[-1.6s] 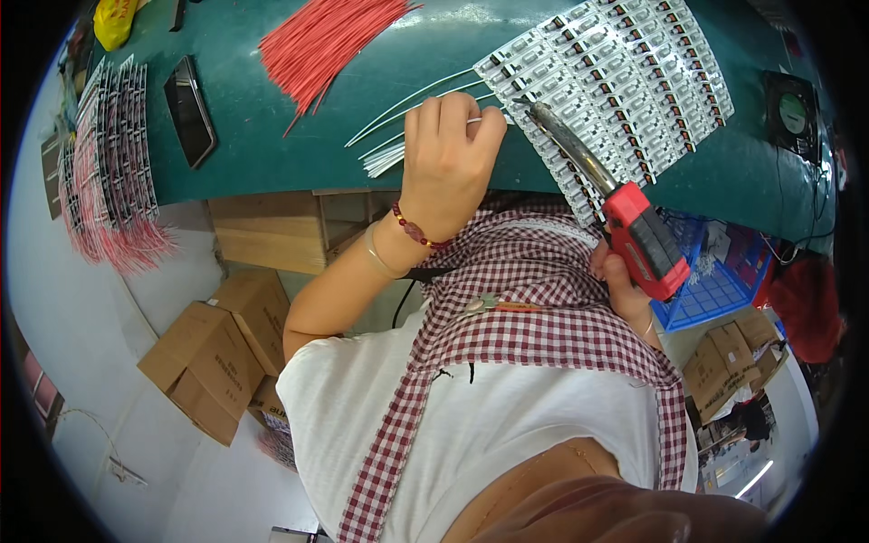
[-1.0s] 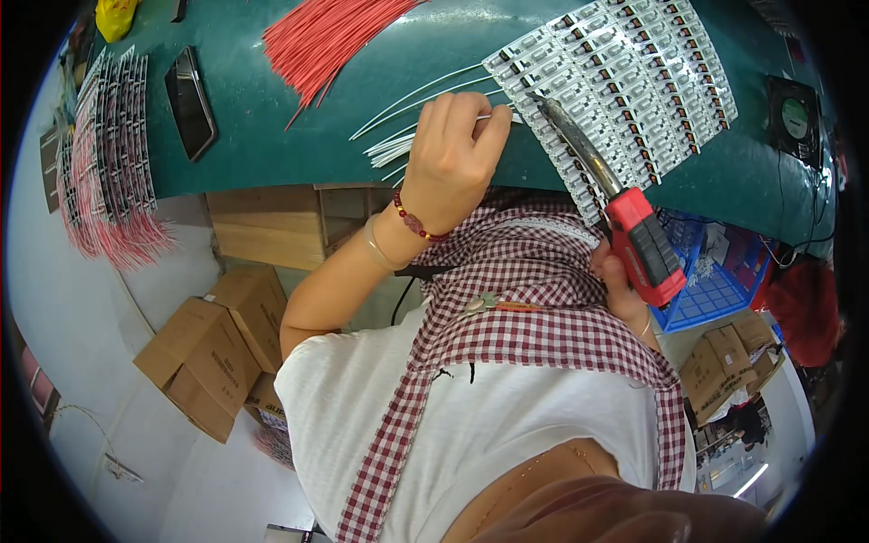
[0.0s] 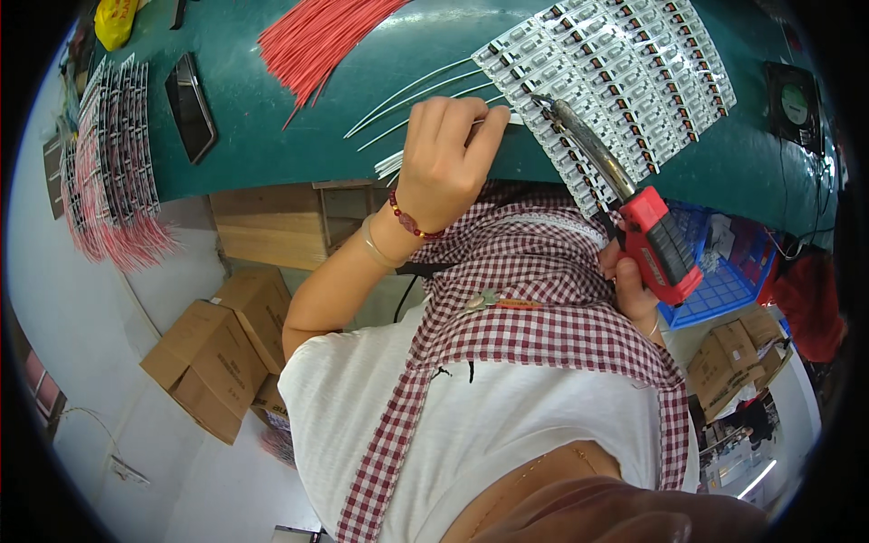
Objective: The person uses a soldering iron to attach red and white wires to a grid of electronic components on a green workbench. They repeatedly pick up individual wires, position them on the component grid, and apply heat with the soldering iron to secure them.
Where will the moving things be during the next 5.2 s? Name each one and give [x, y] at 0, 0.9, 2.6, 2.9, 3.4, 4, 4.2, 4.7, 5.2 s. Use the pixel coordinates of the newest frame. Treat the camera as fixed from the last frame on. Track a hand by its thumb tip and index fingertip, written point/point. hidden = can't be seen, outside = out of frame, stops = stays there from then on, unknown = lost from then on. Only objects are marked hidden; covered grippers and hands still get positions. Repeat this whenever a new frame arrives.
red and black soldering gun: [646, 219] [620, 218] [639, 211] [644, 211] [641, 222] [650, 231] [648, 235] stops
small bunch of white wires: [432, 145] [433, 144] [430, 144] [431, 143] [442, 155] [440, 155] [447, 164] stops
left hand: [483, 131]/[500, 109] [486, 133]/[506, 113] [483, 132]/[505, 112] [485, 130]/[506, 111] [493, 143]/[518, 123] [492, 139]/[516, 119] [498, 153]/[524, 133] stops
right hand: [607, 262]/[605, 245] [595, 260]/[596, 241] [609, 257]/[609, 233] [620, 262]/[615, 241] [613, 271]/[618, 231] [621, 275]/[616, 259] [624, 282]/[623, 237] [607, 275]/[612, 255] [610, 281]/[612, 261]

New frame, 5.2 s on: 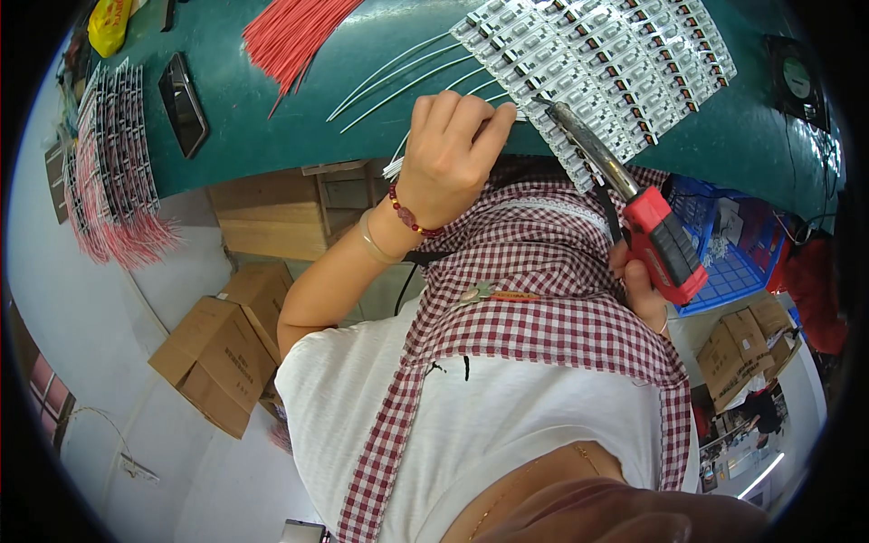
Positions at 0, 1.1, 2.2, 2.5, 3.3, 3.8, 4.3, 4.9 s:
red and black soldering gun: [648, 219] [655, 194] [660, 209] [654, 217] [659, 227] [650, 230] [654, 231] [659, 232]
small bunch of white wires: [437, 143] [437, 141] [436, 142] [443, 152] [445, 148] [459, 160] stops
left hand: [485, 130]/[512, 107] [488, 124]/[512, 106] [488, 123]/[510, 103] [494, 141]/[519, 120] [496, 138]/[521, 117] [504, 152]/[531, 132] [506, 147]/[531, 131] [508, 142]/[528, 126]
right hand: [612, 263]/[615, 243] [652, 248]/[630, 210] [645, 269]/[635, 216] [642, 273]/[635, 226] [641, 282]/[631, 248] [632, 279]/[630, 239] [636, 282]/[632, 235] [640, 283]/[634, 234]

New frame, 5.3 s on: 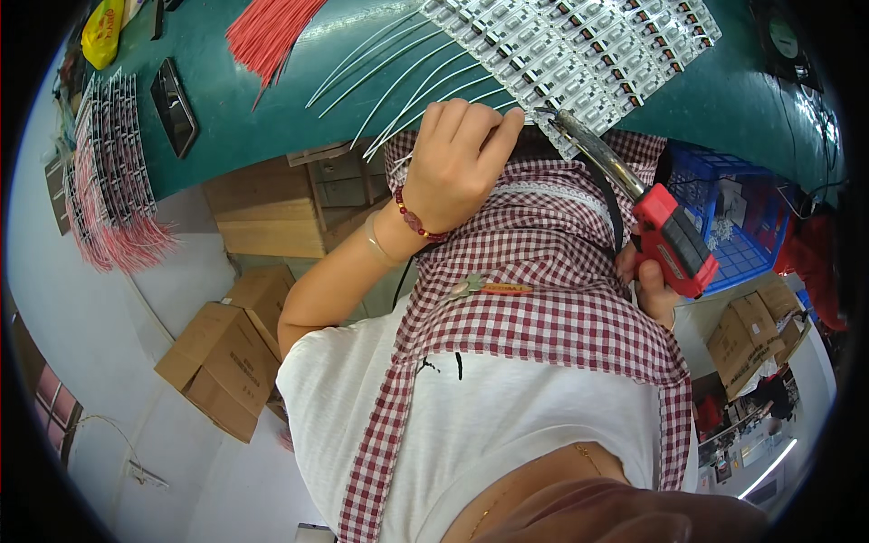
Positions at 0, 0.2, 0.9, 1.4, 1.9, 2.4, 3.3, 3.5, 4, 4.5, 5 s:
red and black soldering gun: [656, 216] [652, 214] [665, 223] [653, 225] [666, 229] [659, 235] [649, 236] [660, 238] stops
small bunch of white wires: [448, 148] [447, 149] [450, 146] [460, 160] [461, 159] [468, 167] stops
left hand: [492, 137]/[519, 114] [492, 137]/[518, 113] [496, 142]/[524, 120] [501, 149]/[529, 123] [503, 148]/[527, 125] [508, 157]/[533, 135] [508, 159]/[533, 139] [508, 156]/[532, 140] [509, 151]/[532, 139] stops
right hand: [642, 268]/[633, 224] [636, 263]/[626, 238] [651, 272]/[632, 248] [633, 274]/[632, 235] [654, 278]/[634, 242] [640, 280]/[630, 261] [625, 277]/[630, 251] [635, 279]/[627, 265] stops

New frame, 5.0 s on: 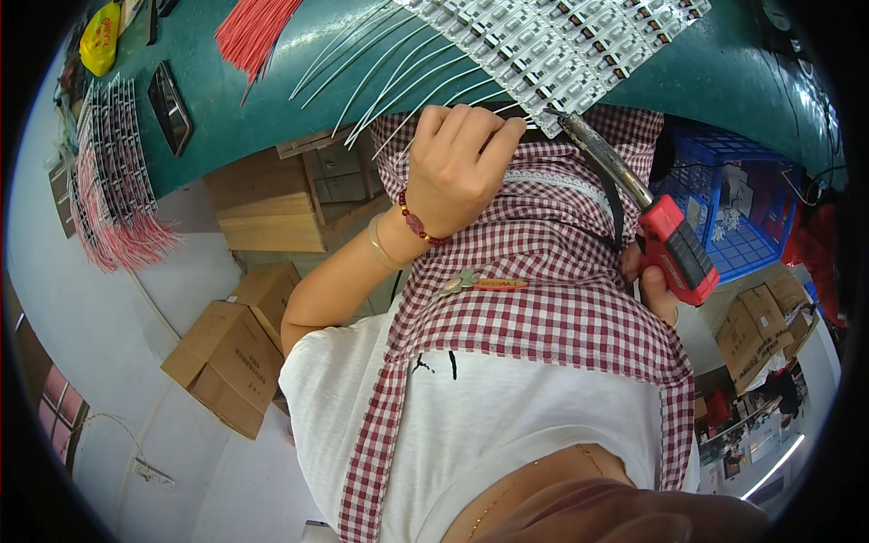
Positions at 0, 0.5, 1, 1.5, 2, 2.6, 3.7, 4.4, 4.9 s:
red and black soldering gun: [663, 225] [663, 224] [665, 223] [807, 225] hidden [816, 196] [670, 184] [652, 209] [666, 214]
small bunch of white wires: [455, 155] [456, 154] [457, 154] [453, 156] [509, 177] [557, 187] [471, 123] [478, 117] [477, 114]
right hand: [638, 269]/[630, 255] [635, 268]/[628, 248] [642, 270]/[630, 243] [792, 266]/[781, 208] unknown

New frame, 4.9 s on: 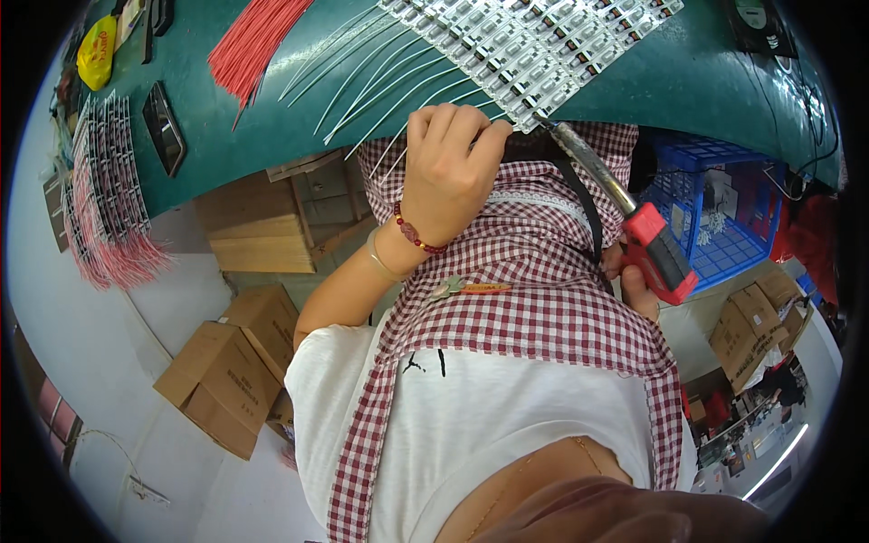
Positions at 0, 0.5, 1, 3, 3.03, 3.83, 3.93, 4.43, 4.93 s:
red and black soldering gun: [645, 232] [700, 188] [731, 185] [730, 127] [730, 127] [626, 94] [600, 85] [583, 99] [594, 100]
small bunch of white wires: [455, 148] [255, 118] hidden hidden hidden hidden hidden hidden hidden
small bunch of red wires: hidden hidden hidden [235, 56] [233, 56] [323, 97] [331, 96] [344, 99] [338, 93]
left hand: [494, 139]/[503, 130] [284, 100]/[278, 105] outside [239, 44]/[238, 22] [240, 44]/[238, 22] [366, 67]/[382, 41] [374, 67]/[392, 39] [388, 63]/[405, 36] [390, 64]/[403, 38]
right hand: [613, 269]/[611, 255] [689, 235]/[668, 189] [719, 234]/[693, 186] [728, 185]/[687, 137] [728, 183]/[687, 137] [640, 157]/[603, 123] [610, 145]/[587, 120] [575, 158]/[577, 156] [584, 165]/[588, 133]

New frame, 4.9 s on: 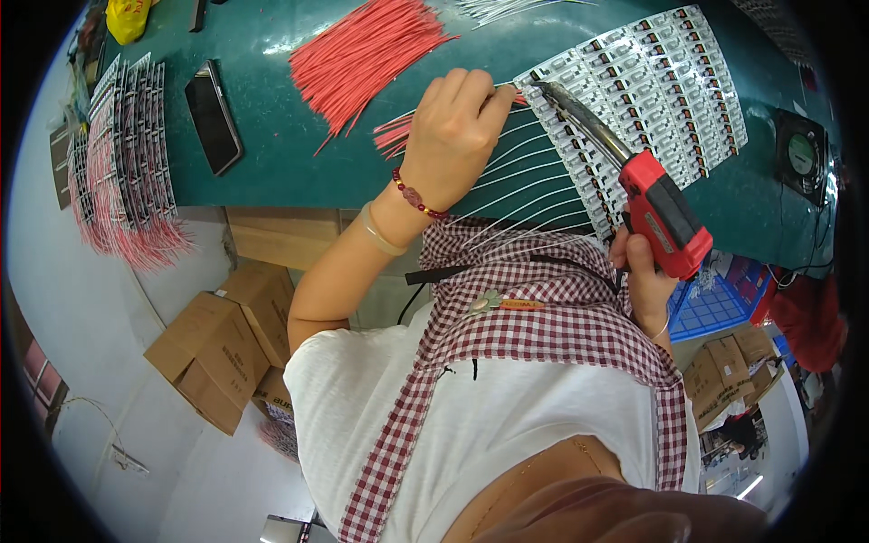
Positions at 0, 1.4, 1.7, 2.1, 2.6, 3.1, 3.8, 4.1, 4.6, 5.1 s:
red and black soldering gun: [645, 185] [648, 203] [658, 211] [648, 210] [649, 215] [635, 211] [649, 224] stops
small bunch of red wires: [437, 121] [452, 136] [453, 129] [466, 144] [465, 145] [464, 145] [472, 157] stops
left hand: [492, 108]/[511, 89] [503, 117]/[521, 101] [503, 116]/[521, 100] [510, 128]/[531, 109] [507, 127]/[528, 110] [510, 128]/[530, 109] [518, 141]/[537, 125] stops
right hand: [627, 237]/[631, 205] [626, 251]/[627, 217] [639, 261]/[638, 214] [632, 257]/[628, 223] [628, 259]/[629, 224] [614, 253]/[616, 240] [630, 270]/[628, 228] [623, 268]/[623, 232] [624, 269]/[622, 241] [626, 270]/[629, 231]

